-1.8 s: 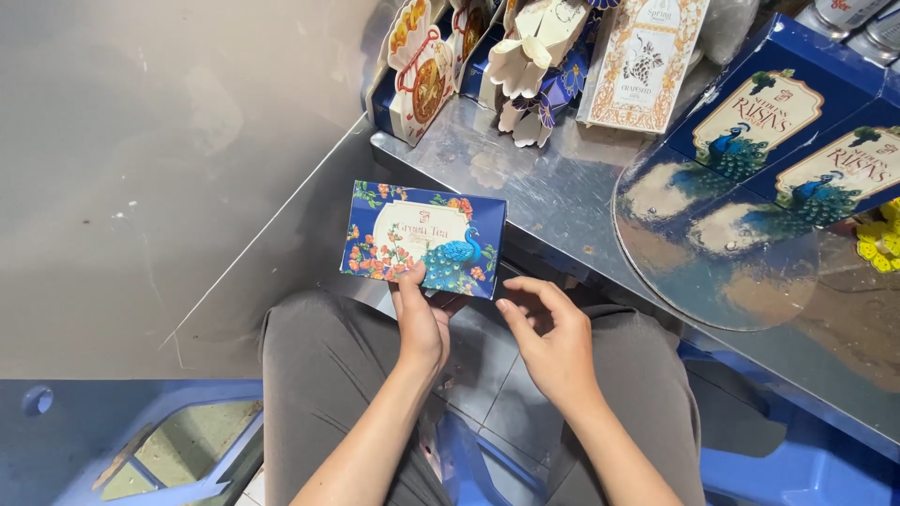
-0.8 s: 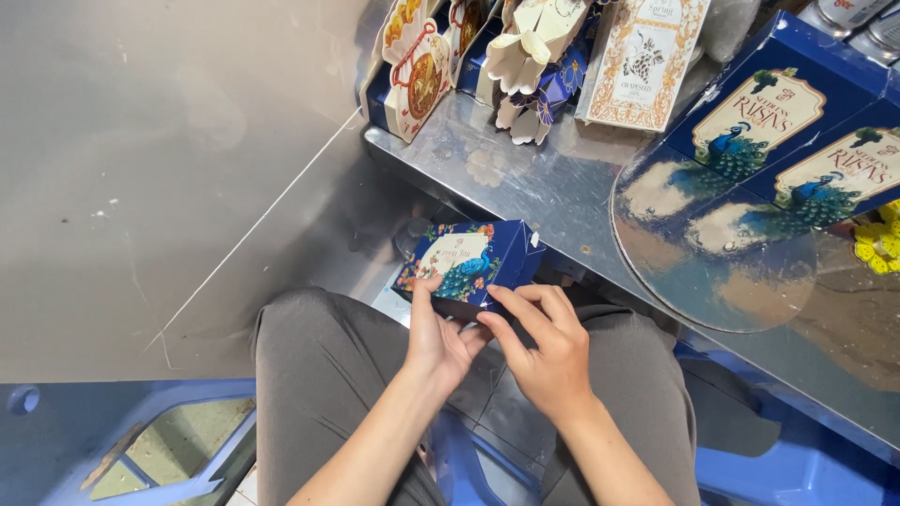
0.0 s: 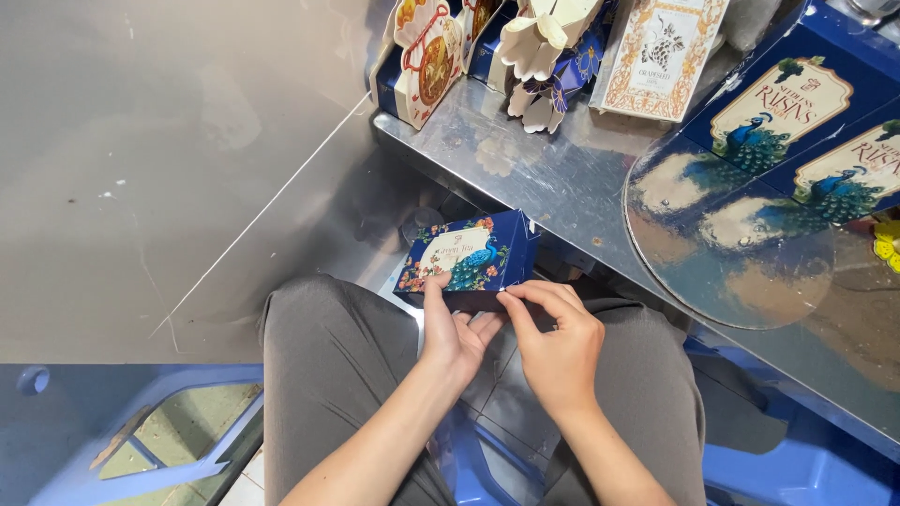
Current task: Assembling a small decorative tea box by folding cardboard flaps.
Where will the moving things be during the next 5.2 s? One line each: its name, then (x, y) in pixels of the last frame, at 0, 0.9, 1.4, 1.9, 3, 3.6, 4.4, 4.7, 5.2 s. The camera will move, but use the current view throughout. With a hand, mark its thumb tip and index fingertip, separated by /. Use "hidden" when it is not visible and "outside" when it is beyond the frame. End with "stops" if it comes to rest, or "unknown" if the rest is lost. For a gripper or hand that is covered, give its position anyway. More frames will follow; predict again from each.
blue peacock green tea box: (465, 260) (433, 224) (420, 224) (445, 244) (481, 277) (480, 276) (470, 272) stops
left hand: (448, 266)/(471, 284) (441, 261)/(403, 244) (413, 243)/(409, 245) (413, 249)/(445, 261) (451, 250)/(473, 279) (448, 252)/(471, 281) (437, 241)/(462, 278) (435, 246)/(458, 284) (437, 254)/(457, 290)
right hand: (504, 294)/(509, 291) (514, 301)/(512, 298) (519, 292)/(521, 296) (508, 291)/(500, 310) (545, 286)/(543, 287) (548, 281)/(547, 274) (523, 308)/(542, 307) (531, 292)/(522, 273) (540, 291)/(535, 289)

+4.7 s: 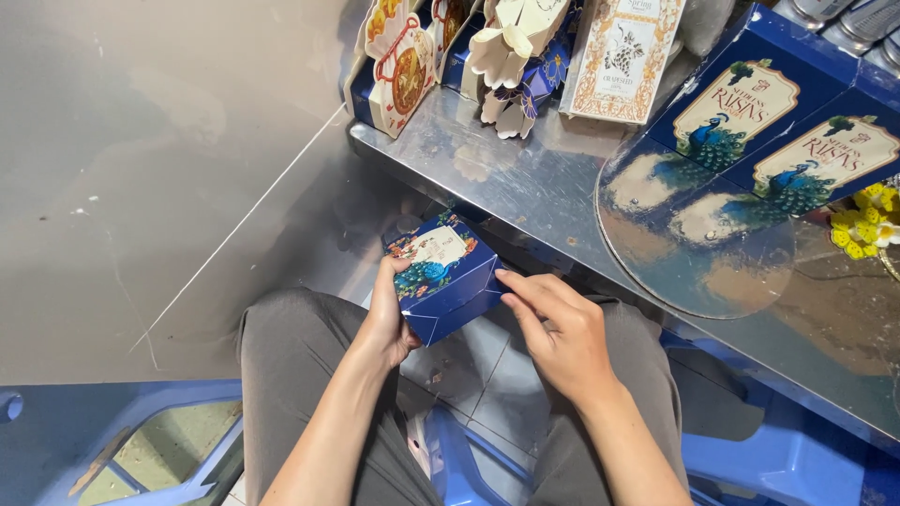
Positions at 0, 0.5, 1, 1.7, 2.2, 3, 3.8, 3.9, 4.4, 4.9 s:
blue peacock green tea box: (444, 274) (448, 276) (451, 279) (428, 264) (450, 275) (442, 271) (431, 253) (432, 256) stops
left hand: (412, 251)/(437, 288) (415, 259)/(437, 294) (419, 255)/(447, 292) (389, 239)/(418, 267) (418, 251)/(446, 280) (398, 262)/(431, 267) (403, 255)/(401, 270) (404, 256)/(401, 271) (413, 259)/(417, 278) (410, 248)/(426, 267)
right hand: (506, 292)/(497, 273) (516, 290)/(511, 289) (519, 291)/(514, 294) (491, 317)/(497, 315) (494, 299)/(489, 289) (496, 313)/(494, 310) (491, 305)/(485, 305) (492, 308)/(484, 306) (508, 300)/(507, 307) (554, 264)/(548, 298)

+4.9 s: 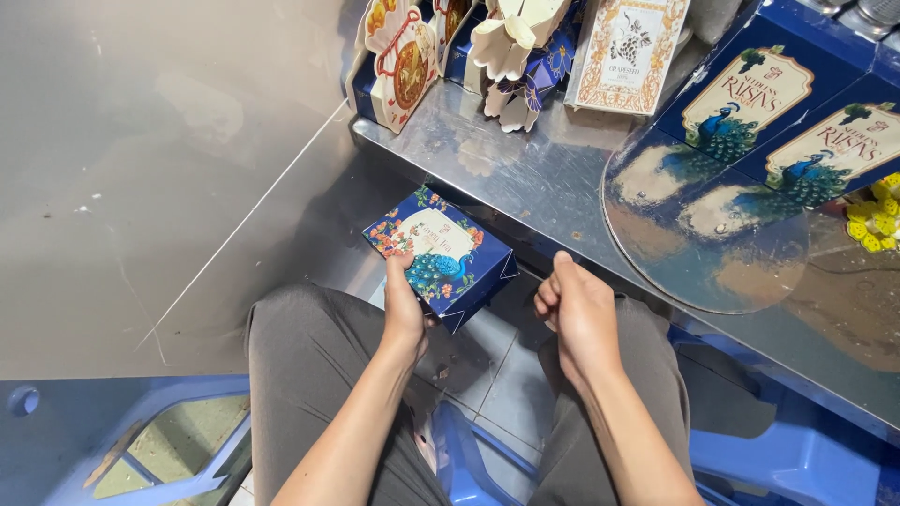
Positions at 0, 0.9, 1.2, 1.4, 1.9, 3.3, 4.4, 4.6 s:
left hand: (415, 243)/(431, 262) (413, 241)/(436, 258) (409, 243)/(436, 259) (407, 242)/(436, 259) (411, 239)/(440, 255) (395, 246)/(432, 258) (392, 266)/(423, 274) (392, 267)/(424, 272)
right hand: (560, 258)/(553, 293) (559, 263)/(544, 295) (510, 279)/(516, 269) (515, 271)/(515, 268) (516, 274)/(516, 274) (455, 329)/(454, 276) (444, 345)/(439, 283) (444, 350)/(435, 287)

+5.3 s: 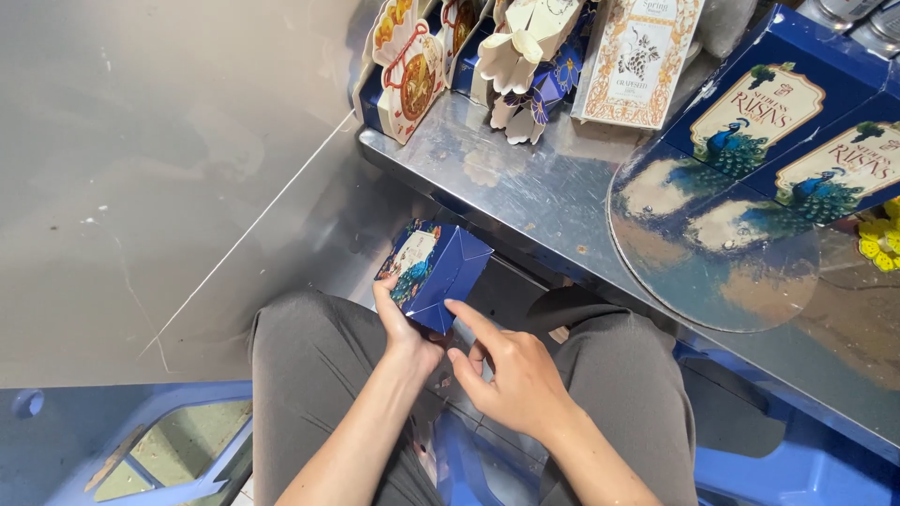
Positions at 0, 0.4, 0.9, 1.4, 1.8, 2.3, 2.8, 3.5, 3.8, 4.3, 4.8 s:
blue peacock green tea box: (436, 273) (434, 275) (437, 272) (452, 278) (459, 274) (437, 276) (462, 281) (431, 264) stops
left hand: (394, 278)/(426, 280) (392, 280)/(425, 283) (394, 275)/(431, 277) (412, 263)/(446, 280) (423, 257)/(453, 275) (404, 270)/(437, 290) (419, 294)/(449, 264) (394, 275)/(424, 244) (394, 269)/(423, 241) (385, 268)/(417, 243) (393, 271)/(418, 249)
right hand: (456, 355)/(448, 301) (459, 357)/(443, 316) (456, 344)/(471, 270) (484, 301)/(486, 286) (501, 298)/(497, 296) (559, 279)/(547, 310) (542, 292)/(534, 274) (494, 326)/(496, 319) (493, 339)/(496, 328) (545, 314)/(536, 336) (495, 321)/(494, 316)

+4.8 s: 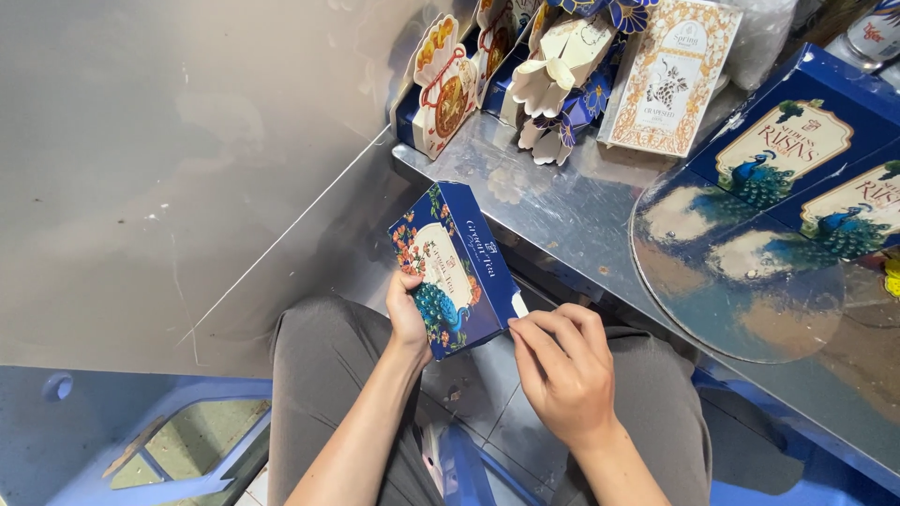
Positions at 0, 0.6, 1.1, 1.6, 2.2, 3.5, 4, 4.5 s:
blue peacock green tea box: (454, 271) (467, 277) (462, 274) (458, 273) (448, 268) (461, 273) (469, 293) (487, 283)
left hand: (416, 275)/(441, 256) (429, 279)/(456, 266) (425, 277)/(451, 264) (421, 270)/(446, 258) (409, 270)/(436, 257) (422, 273)/(454, 253) (433, 282)/(474, 262) (460, 277)/(440, 232)
right hand: (516, 328)/(516, 322) (532, 326)/(532, 324) (517, 324)/(522, 321) (522, 334)/(519, 329) (541, 315)/(541, 343) (553, 325)/(534, 335) (500, 339)/(491, 305) (518, 332)/(503, 291)

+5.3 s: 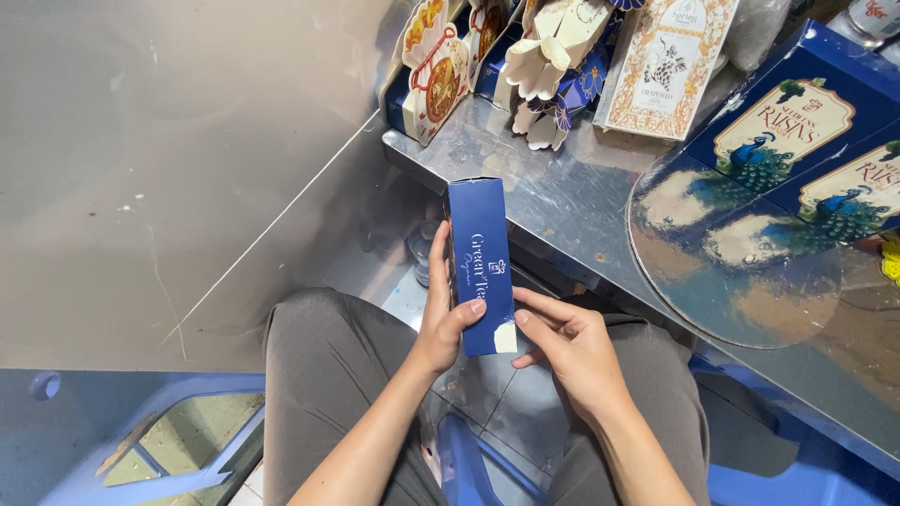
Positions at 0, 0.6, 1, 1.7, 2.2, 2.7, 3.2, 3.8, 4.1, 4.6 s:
blue peacock green tea box: (480, 267) (477, 271) (443, 263) (436, 267) (436, 265) (439, 270) (443, 264) stops
left hand: (480, 299)/(446, 223) (493, 313)/(441, 225) (483, 309)/(396, 240) (489, 321)/(389, 257) (486, 313)/(390, 254) (489, 316)/(397, 258) (493, 308)/(400, 254) (498, 316)/(403, 261) (497, 312)/(404, 254) (460, 306)/(417, 240)
right hand: (517, 315)/(508, 289) (510, 323)/(514, 290) (506, 319)/(511, 307) (511, 316)/(505, 315) (512, 314)/(510, 301) (508, 316)/(509, 310) (517, 310)/(519, 300) (518, 316)/(516, 305) (518, 318)/(516, 310) (488, 332)/(503, 298)

